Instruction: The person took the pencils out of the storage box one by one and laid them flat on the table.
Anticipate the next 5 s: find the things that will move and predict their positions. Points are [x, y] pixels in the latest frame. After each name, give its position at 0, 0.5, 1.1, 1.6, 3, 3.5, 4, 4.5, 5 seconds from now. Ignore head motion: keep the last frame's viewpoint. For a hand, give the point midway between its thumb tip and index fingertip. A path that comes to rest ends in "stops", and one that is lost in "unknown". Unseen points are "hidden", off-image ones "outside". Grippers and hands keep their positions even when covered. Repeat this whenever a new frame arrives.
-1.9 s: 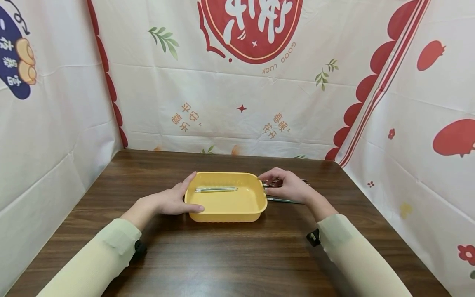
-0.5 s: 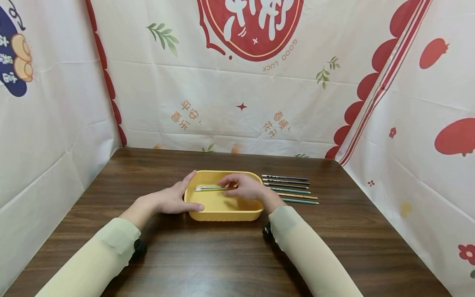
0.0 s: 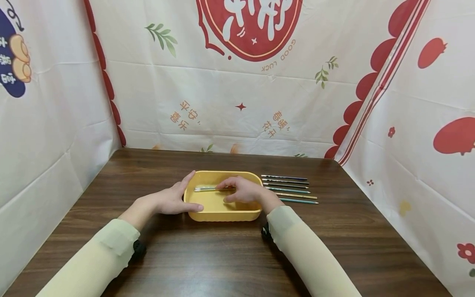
yellow pencil: [212, 190] [216, 193] [220, 199] [221, 197] [266, 184] [291, 197] [292, 205] [288, 206] [288, 206]
right hand: [228, 195] [228, 198] [229, 200] [227, 195] [271, 185] [297, 198] [296, 205] stops

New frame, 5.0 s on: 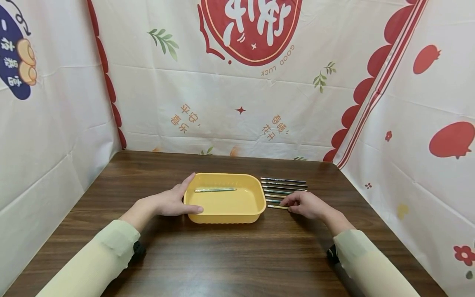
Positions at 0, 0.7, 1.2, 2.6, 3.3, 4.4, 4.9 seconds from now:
green pencil: [216, 190] [216, 190] [216, 190] [216, 190] [215, 189] [221, 201] [221, 195]
right hand: [292, 208] [291, 202] [274, 192] [226, 188] [223, 195] [225, 201] [224, 196]

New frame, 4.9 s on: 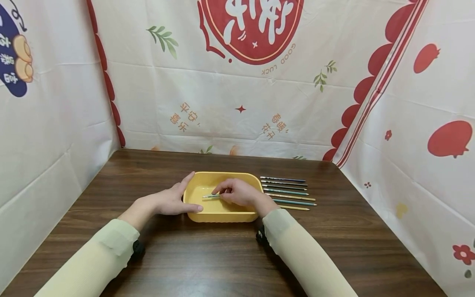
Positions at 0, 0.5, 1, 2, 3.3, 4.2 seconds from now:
green pencil: [222, 196] [224, 190] [242, 186] [290, 200] [290, 215] [289, 214]
right hand: [225, 196] [227, 191] [245, 186] [293, 199] [292, 215] [291, 214]

